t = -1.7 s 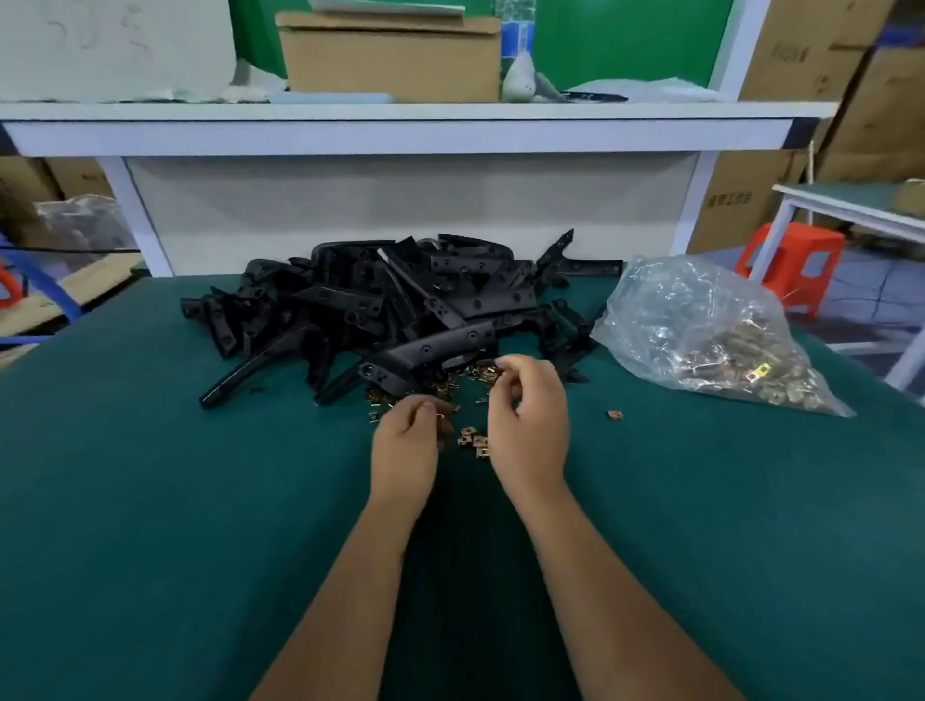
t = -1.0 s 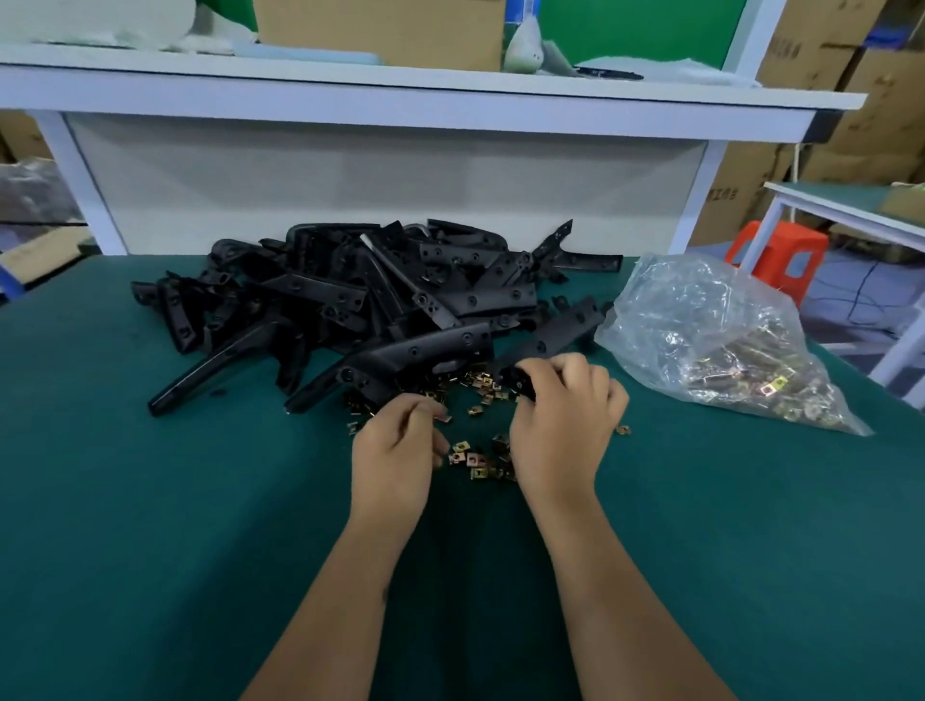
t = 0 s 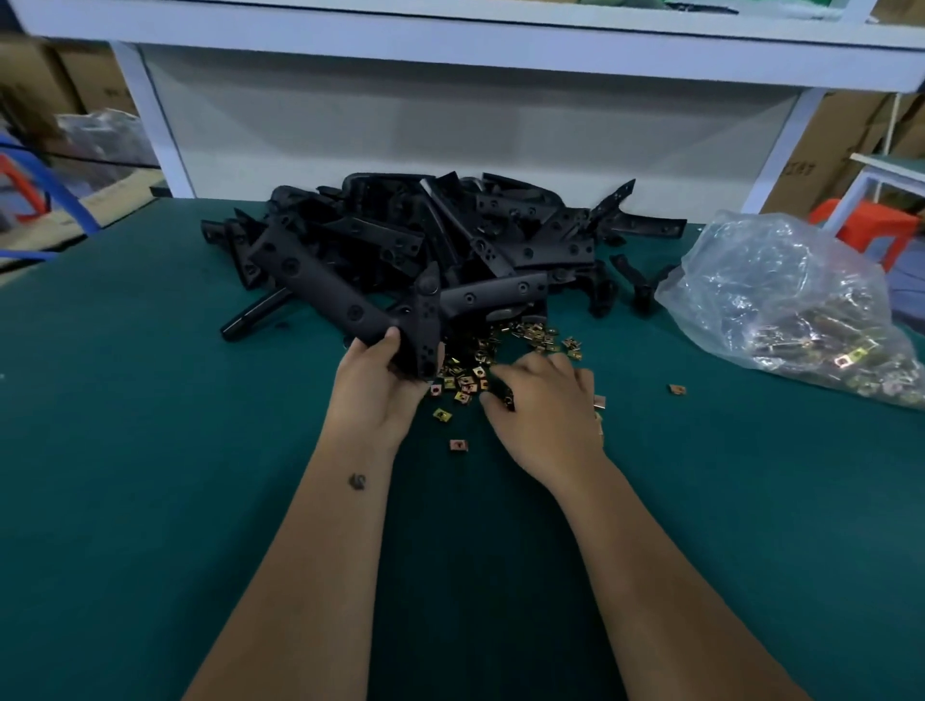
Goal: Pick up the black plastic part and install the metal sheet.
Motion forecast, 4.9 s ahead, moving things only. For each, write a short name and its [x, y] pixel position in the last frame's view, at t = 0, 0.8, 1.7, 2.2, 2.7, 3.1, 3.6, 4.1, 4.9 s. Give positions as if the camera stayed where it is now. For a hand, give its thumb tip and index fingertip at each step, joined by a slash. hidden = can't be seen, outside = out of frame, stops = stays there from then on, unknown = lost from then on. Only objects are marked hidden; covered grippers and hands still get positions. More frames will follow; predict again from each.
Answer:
black plastic angled part: [354, 308] [398, 314] [403, 319] [419, 318] [437, 315] [434, 318] [432, 316] [434, 317] [378, 322]
small brass metal clip: hidden [529, 325] [508, 327] [501, 329] [521, 321] [528, 324] [509, 321] [513, 325] [446, 295]
left hand: [400, 331]/[403, 310] [449, 330]/[457, 323] [469, 332]/[472, 314] [483, 343]/[484, 319] [504, 347]/[491, 316] [503, 351]/[499, 322] [473, 341]/[485, 320] [472, 342]/[484, 316] [428, 331]/[432, 321]
right hand: [480, 383]/[488, 359] [531, 335]/[529, 325] [507, 340]/[508, 322] [501, 338]/[497, 328] [512, 329]/[508, 326] [505, 330]/[507, 339] [486, 316]/[480, 331] [496, 321]/[495, 339] [514, 370]/[500, 359]

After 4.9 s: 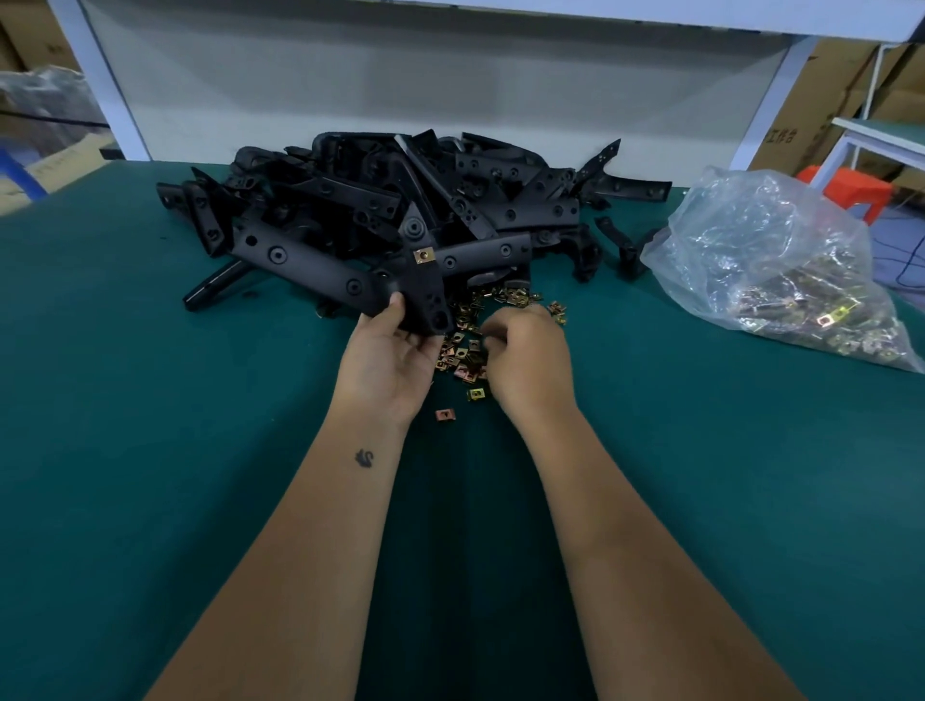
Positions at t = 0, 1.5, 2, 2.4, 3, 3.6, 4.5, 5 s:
black plastic angled part: [351, 283] [378, 283] [369, 285] [376, 283] [399, 273] [404, 275] [391, 283] [401, 284]
small brass metal clip: [425, 256] [448, 274] [437, 267] [446, 265] [474, 259] [481, 267] [468, 257] [468, 252]
small brass metal clip: hidden [477, 306] [458, 307] [462, 309] [486, 304] [490, 306] [486, 303] [490, 294]
left hand: [406, 295]/[410, 284] [428, 298]/[419, 277] [429, 285]/[420, 276] [438, 293]/[427, 269] [469, 311]/[451, 276] [475, 320]/[459, 275] [451, 311]/[458, 288] [402, 276]/[405, 272]
right hand: [498, 335]/[483, 324] [476, 312]/[465, 276] [455, 317]/[468, 308] [459, 313]/[467, 300] [482, 309]/[490, 288] [483, 313]/[491, 293] [459, 303]/[478, 324] [464, 297]/[473, 309]

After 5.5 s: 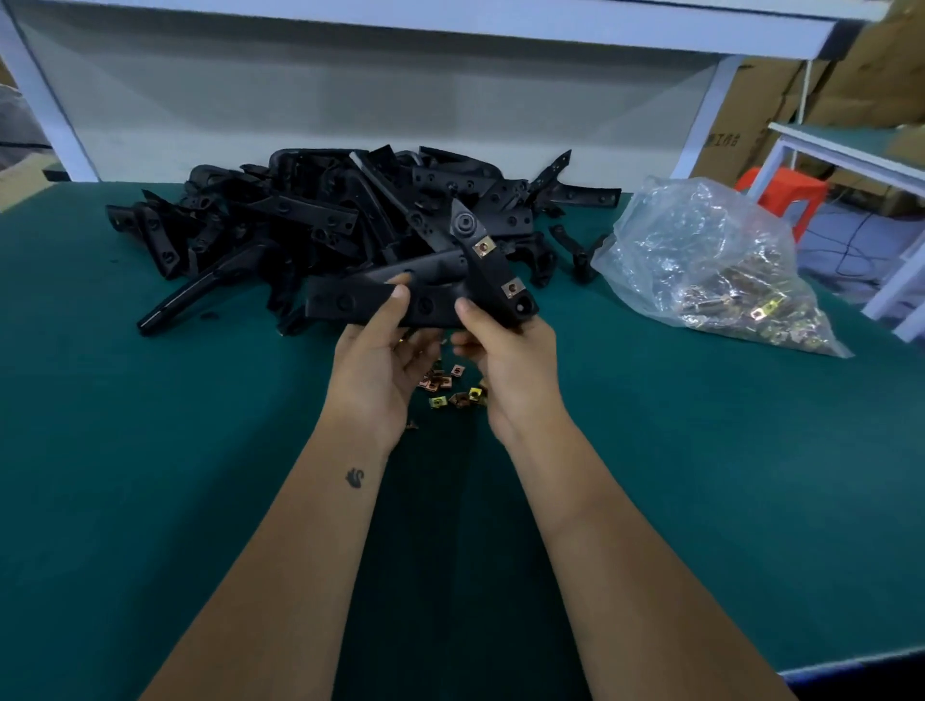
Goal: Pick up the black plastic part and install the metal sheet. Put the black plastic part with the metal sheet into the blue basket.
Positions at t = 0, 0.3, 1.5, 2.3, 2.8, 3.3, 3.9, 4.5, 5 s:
black plastic angled part: [426, 302] [558, 312] outside hidden hidden hidden hidden hidden hidden
black plastic angled part: [446, 272] [446, 272] [446, 272] [446, 272] [446, 272] [415, 251] [310, 236] [333, 270] [316, 283]
small brass metal clip: [484, 246] [618, 239] hidden hidden hidden hidden hidden hidden hidden
small brass metal clip: [512, 288] [657, 276] hidden hidden hidden hidden hidden hidden hidden
left hand: [403, 290]/[406, 286] [538, 302]/[537, 301] outside [541, 371]/[586, 372] [356, 327]/[364, 308] [366, 302]/[335, 278] [357, 299]/[353, 292] [391, 313]/[390, 289] [389, 299]/[385, 291]
right hand: [454, 306]/[462, 301] [580, 303]/[589, 304] outside [583, 329]/[566, 320] [447, 290]/[474, 221] [503, 277]/[509, 272] [445, 331]/[443, 322] [447, 317]/[440, 313] [441, 306]/[437, 293]

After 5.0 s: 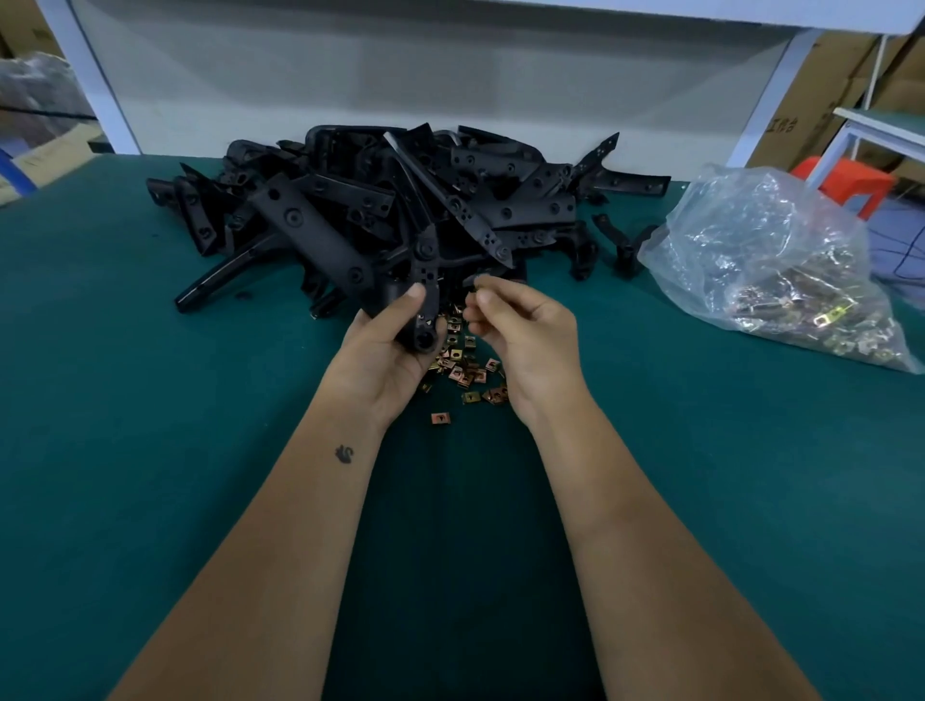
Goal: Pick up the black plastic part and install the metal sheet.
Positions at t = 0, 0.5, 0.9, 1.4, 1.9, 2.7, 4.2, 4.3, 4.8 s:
black plastic angled part: [356, 272] [384, 268] [391, 272] [391, 271] [386, 277] [390, 274] [373, 272] [375, 270] [400, 263]
small brass metal clip: [471, 288] [470, 288] [473, 288] [471, 292] [462, 284] [465, 284] [433, 268] [444, 266] [486, 285]
left hand: [424, 288]/[419, 279] [444, 291]/[440, 285] [454, 297]/[446, 285] [454, 300]/[445, 285] [435, 287]/[457, 289] [443, 291]/[455, 288] [409, 278]/[438, 279] [417, 288]/[434, 280] [449, 301]/[455, 270]
right hand: [477, 297]/[474, 283] [480, 281]/[460, 286] [465, 293]/[463, 295] [464, 296]/[461, 301] [482, 277]/[452, 281] [467, 296]/[467, 282] [545, 264]/[452, 269] [519, 255]/[453, 280] [455, 279]/[456, 306]

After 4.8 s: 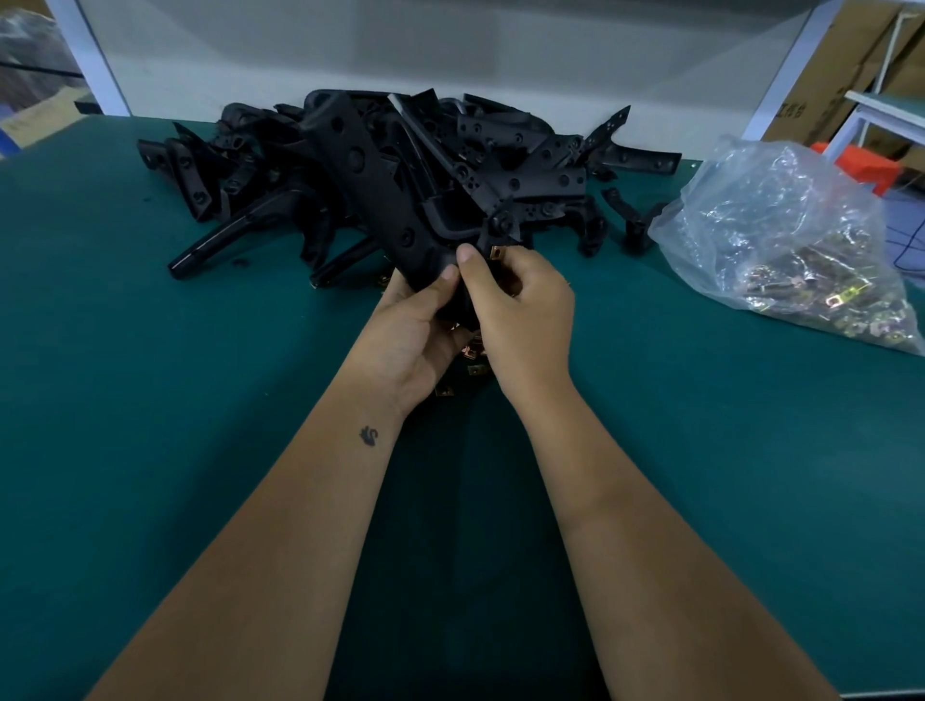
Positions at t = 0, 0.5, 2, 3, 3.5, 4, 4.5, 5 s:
black plastic angled part: [405, 231] [404, 236] [366, 233] [386, 238] [386, 245] [380, 232] [380, 236] [385, 241]
small brass metal clip: [496, 253] [492, 254] [443, 224] [457, 210] [460, 219] [458, 205] stops
left hand: [457, 270]/[464, 238] [458, 272]/[467, 249] [439, 277]/[431, 244] [462, 269]/[456, 251] [464, 279]/[460, 258] [439, 268]/[449, 257] [437, 274]/[450, 250] [445, 272]/[456, 257]
right hand: [464, 246]/[464, 275] [464, 253]/[465, 284] [485, 259]/[481, 253] [481, 266]/[484, 251] [481, 270]/[482, 258] [478, 253]/[477, 242] [445, 265]/[476, 274] [451, 265]/[472, 280]

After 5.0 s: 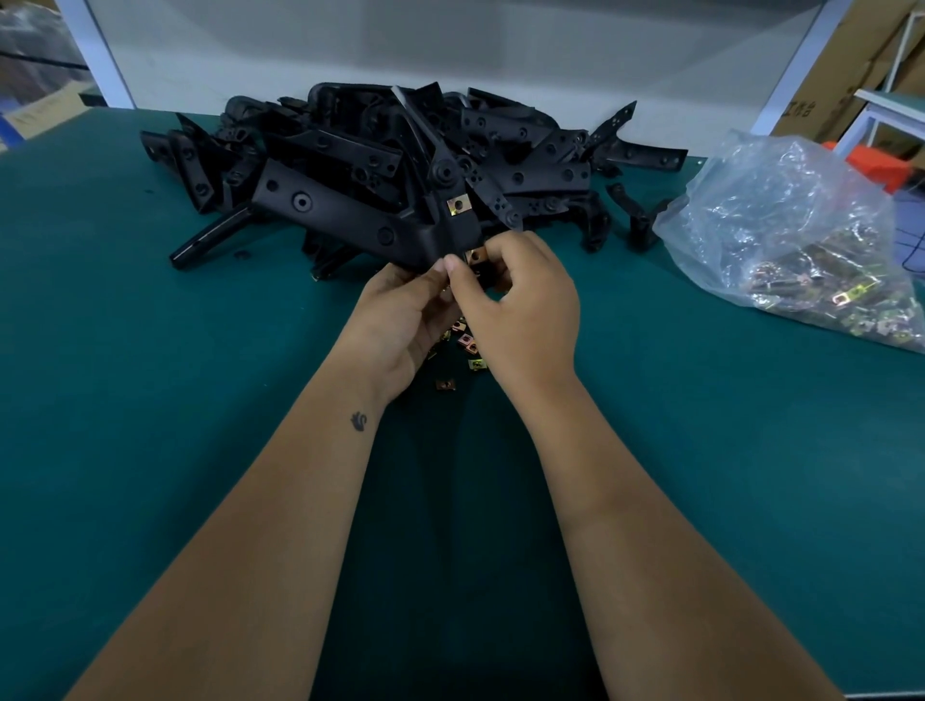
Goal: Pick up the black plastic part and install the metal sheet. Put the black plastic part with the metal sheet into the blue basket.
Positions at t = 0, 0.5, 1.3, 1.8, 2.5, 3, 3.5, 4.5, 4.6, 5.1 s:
black plastic angled part: [386, 233] [387, 235] [582, 265] outside outside hidden hidden hidden hidden hidden
black plastic angled part: [543, 179] [543, 179] [543, 179] [543, 179] [543, 179] [543, 179] [543, 179] [542, 159] [564, 164] [467, 270]
small brass metal clip: [458, 204] [465, 198] [609, 173] outside hidden hidden hidden hidden hidden hidden
small brass metal clip: [474, 256] [487, 243] [664, 186] outside hidden hidden hidden hidden hidden hidden
left hand: [447, 265]/[458, 249] [426, 247]/[421, 242] [553, 287]/[540, 271] outside outside [655, 315]/[711, 294] [420, 289]/[451, 283] [430, 291]/[457, 289] [426, 291]/[454, 287] [443, 249]/[438, 245]
right hand: [452, 257]/[473, 272] [465, 253]/[472, 246] [593, 243]/[602, 251] outside outside [676, 305]/[663, 290] [480, 255]/[483, 222] [505, 202]/[494, 188] [534, 199]/[523, 209] [509, 251]/[540, 253]

